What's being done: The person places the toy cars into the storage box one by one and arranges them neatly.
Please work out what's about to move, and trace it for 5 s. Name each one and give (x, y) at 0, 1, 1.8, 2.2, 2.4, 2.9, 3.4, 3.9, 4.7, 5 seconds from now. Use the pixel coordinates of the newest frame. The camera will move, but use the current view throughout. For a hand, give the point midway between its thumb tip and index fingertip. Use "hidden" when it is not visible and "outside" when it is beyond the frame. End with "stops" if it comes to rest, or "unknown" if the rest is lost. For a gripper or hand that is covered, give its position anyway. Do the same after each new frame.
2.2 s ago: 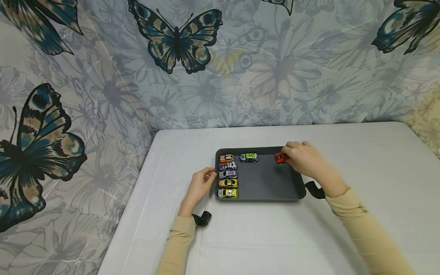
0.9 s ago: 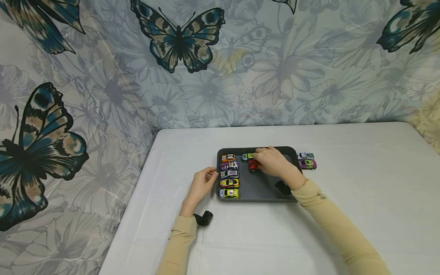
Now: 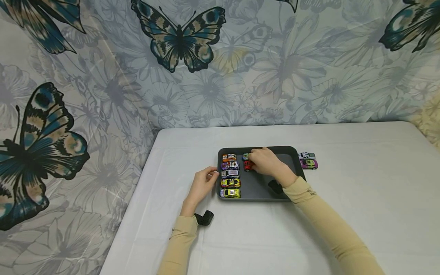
right hand: (259, 166) (259, 167) (261, 161) (274, 153) (284, 150) (307, 151) (316, 157) (318, 162) stops

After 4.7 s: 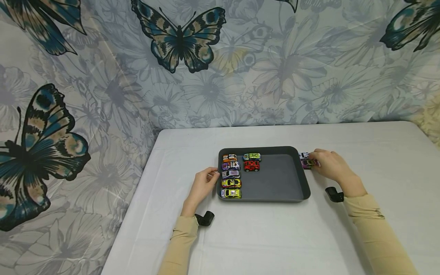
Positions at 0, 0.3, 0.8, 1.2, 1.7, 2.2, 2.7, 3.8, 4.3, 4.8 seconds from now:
purple and green toy car: (310, 164) (310, 164) (311, 164) (311, 162) (310, 156) (300, 155) (287, 157) (262, 169) (255, 171) (253, 173)
right hand: (318, 164) (318, 165) (320, 164) (322, 163) (323, 158) (312, 157) (298, 158) (272, 170) (267, 173) (265, 173)

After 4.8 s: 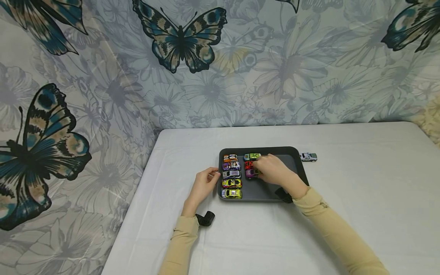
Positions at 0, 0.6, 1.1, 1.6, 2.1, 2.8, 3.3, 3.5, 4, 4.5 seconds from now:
right hand: (266, 174) (264, 175) (264, 177) (263, 176) (271, 167) (303, 155) (315, 155) stops

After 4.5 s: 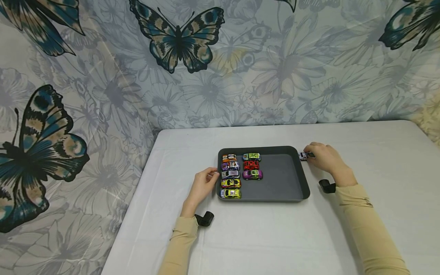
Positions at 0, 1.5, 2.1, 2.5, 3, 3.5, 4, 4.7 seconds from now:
silver and black toy car: (308, 156) (306, 150) (291, 152) (281, 160) (270, 170) (262, 179) (255, 184) (252, 184)
right hand: (314, 156) (318, 151) (304, 154) (294, 160) (282, 172) (274, 179) (267, 183) (264, 184)

